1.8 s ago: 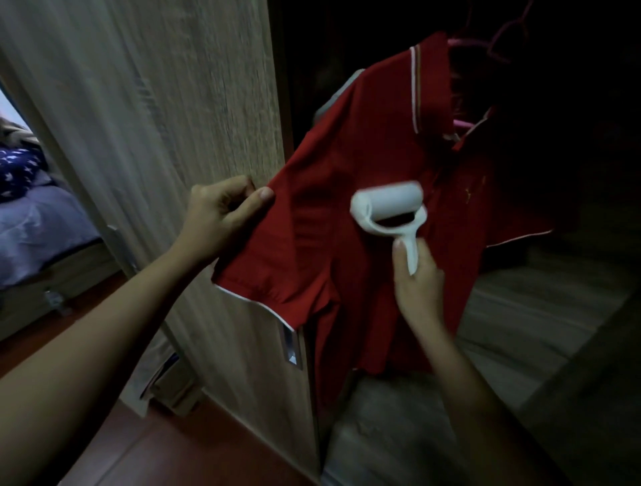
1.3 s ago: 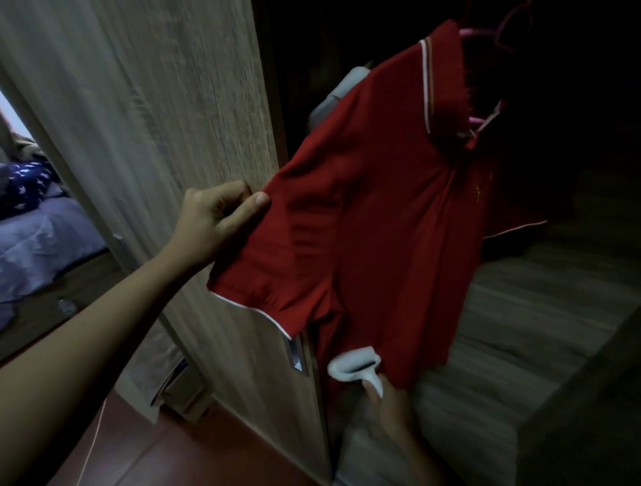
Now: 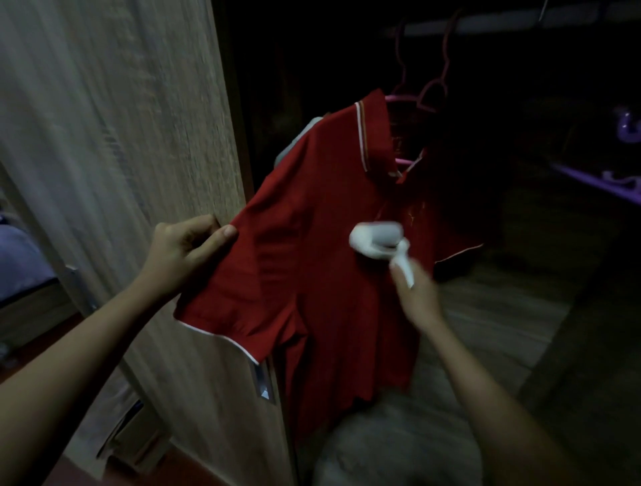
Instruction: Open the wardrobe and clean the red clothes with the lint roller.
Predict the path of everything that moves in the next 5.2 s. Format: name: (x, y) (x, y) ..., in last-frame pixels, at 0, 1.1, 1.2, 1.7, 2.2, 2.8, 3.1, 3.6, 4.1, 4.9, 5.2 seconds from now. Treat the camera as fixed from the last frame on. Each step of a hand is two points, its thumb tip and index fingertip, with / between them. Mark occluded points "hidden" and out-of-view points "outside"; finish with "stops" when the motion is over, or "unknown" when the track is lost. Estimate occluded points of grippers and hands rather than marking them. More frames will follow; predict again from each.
white lint roller: (381, 245) (380, 308) (398, 277) (367, 364) (383, 228) (335, 367) (352, 272) (318, 312) (296, 268) (314, 360) (342, 278)
red polo shirt with white trim: (340, 256) (349, 250) (353, 251) (345, 248) (348, 253) (348, 245) (347, 246) (345, 257) (348, 256) (347, 260) (350, 254)
right hand: (385, 280)/(384, 282) (387, 323)/(386, 330) (410, 284)/(408, 290) (369, 347)/(366, 338) (398, 246)/(398, 255) (343, 367)/(342, 373) (366, 289)/(371, 303) (333, 331)/(336, 338) (312, 296)/(316, 315) (332, 370)/(335, 368) (356, 293)/(357, 299)

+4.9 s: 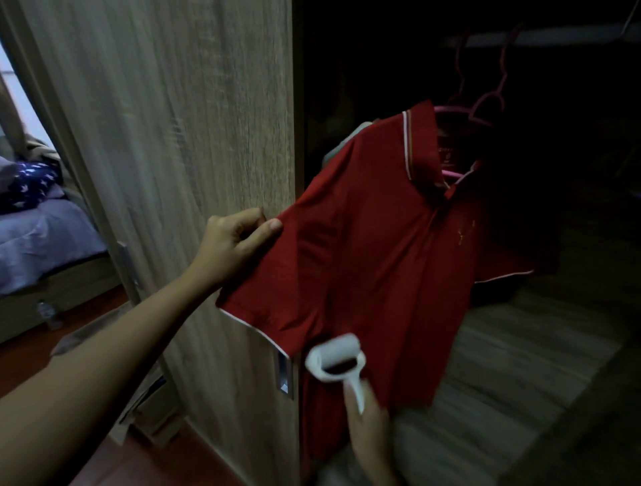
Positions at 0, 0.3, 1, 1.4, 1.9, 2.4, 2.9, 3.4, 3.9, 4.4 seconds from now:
white lint roller: (338, 362) (375, 284) (366, 368) (474, 299) (627, 421) hidden hidden hidden hidden hidden
red polo shirt with white trim: (386, 266) (385, 263) (377, 256) (386, 268) (434, 278) (460, 248) stops
left hand: (276, 219)/(256, 243) (276, 220)/(258, 242) (277, 218)/(257, 240) (348, 324)/(326, 332) (455, 431)/(429, 422) outside unknown
right hand: (356, 375)/(358, 373) (389, 301)/(388, 307) (375, 380)/(375, 382) (485, 333)/(475, 342) outside unknown

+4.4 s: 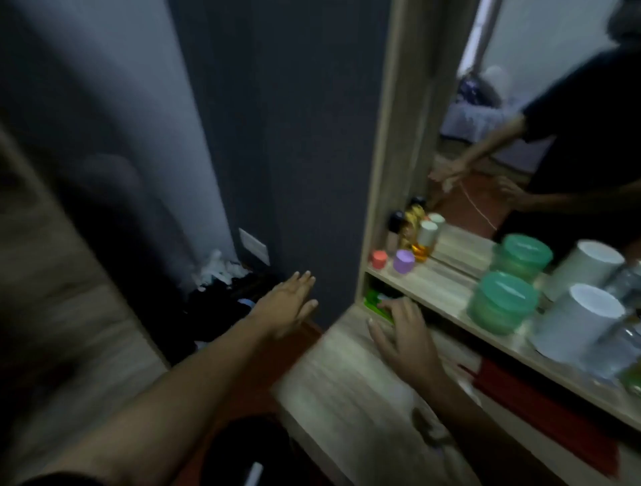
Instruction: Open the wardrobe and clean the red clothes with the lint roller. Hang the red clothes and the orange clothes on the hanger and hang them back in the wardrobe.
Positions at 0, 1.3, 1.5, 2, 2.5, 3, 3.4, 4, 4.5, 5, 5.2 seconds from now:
right hand: (370, 318)/(375, 310) outside outside outside outside outside outside outside outside unknown

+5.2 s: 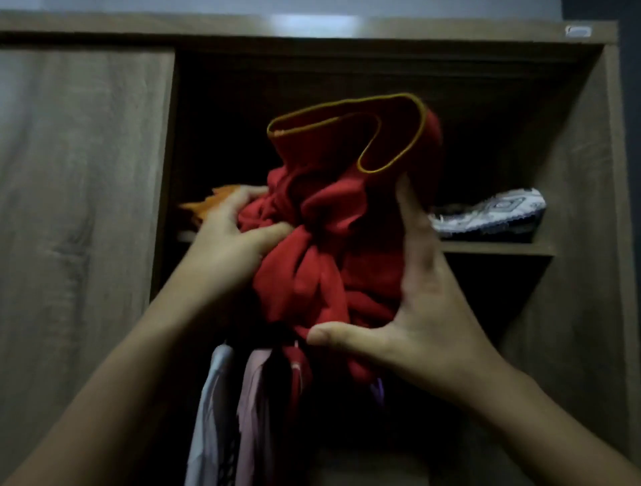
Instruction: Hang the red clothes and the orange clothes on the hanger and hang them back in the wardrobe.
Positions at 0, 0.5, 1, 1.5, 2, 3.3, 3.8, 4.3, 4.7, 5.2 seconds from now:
red polo shirt with yellow trim: (340, 235) outside outside outside outside outside outside outside outside outside
purple plastic hanger: (378, 393) (378, 393) (378, 393) (378, 393) (378, 393) (378, 393) (392, 377) (393, 393) outside outside
left hand: (294, 225)/(288, 194) (284, 424)/(318, 419) outside outside (301, 447)/(309, 457) (369, 471)/(372, 459) (396, 341)/(375, 346) (399, 395)/(391, 370) outside outside
right hand: (312, 350)/(401, 166) outside/(348, 397) outside outside outside outside (549, 461)/(533, 447) (548, 470)/(519, 454) outside outside/(464, 450)

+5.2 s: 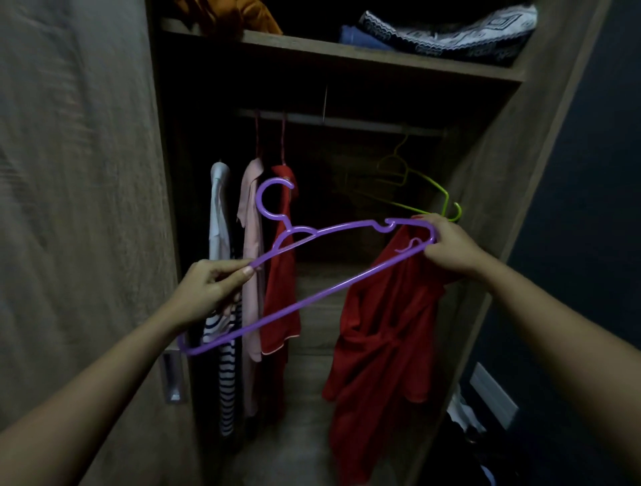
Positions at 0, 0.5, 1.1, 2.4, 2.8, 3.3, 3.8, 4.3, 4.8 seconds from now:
red polo shirt with yellow trim: (386, 341) (382, 374) (409, 382) (325, 377) (327, 374) (333, 364) (328, 358) (344, 359) (319, 356)
purple plastic hanger: (306, 263) (340, 301) (329, 249) (338, 263) (349, 258) (345, 236) (345, 235) (343, 234) (327, 234)
left hand: (250, 268)/(266, 263) (301, 294)/(299, 283) (343, 386)/(339, 361) (269, 275)/(269, 264) (265, 272)/(267, 246) (269, 258)/(267, 239) (224, 210)/(237, 222) (268, 252)/(271, 242) (255, 246)/(263, 230)
right hand: (421, 245)/(410, 224) (386, 274)/(345, 242) (350, 207)/(362, 217) (404, 264)/(392, 261) (413, 264)/(402, 273) (412, 234)/(404, 238) (393, 241)/(392, 247) (393, 234)/(390, 242) (398, 240)/(394, 233)

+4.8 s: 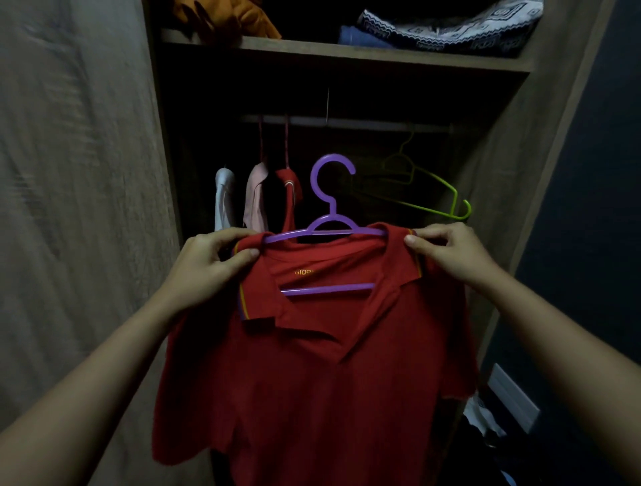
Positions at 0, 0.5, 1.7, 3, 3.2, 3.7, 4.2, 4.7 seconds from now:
red polo shirt with yellow trim: (325, 361) (315, 364) (379, 298) (369, 154) stops
purple plastic hanger: (332, 236) (333, 244) (382, 195) hidden hidden hidden hidden hidden
orange garment: (223, 19) (223, 19) (223, 19) (223, 19) (223, 19) (280, 11) (311, 16) (295, 278)
left hand: (258, 251)/(266, 234) (256, 266)/(269, 246) (322, 204)/(306, 192) (327, 147)/(313, 142) outside (293, 15)/outside (298, 64)/(290, 22) (305, 165)/(291, 175)
right hand: (404, 241)/(400, 233) (391, 255)/(387, 252) (356, 219)/(364, 223) (346, 138)/(350, 129) (353, 86)/(355, 54) (350, 51)/(350, 1) (320, 43)/outside (336, 168)/(335, 178)

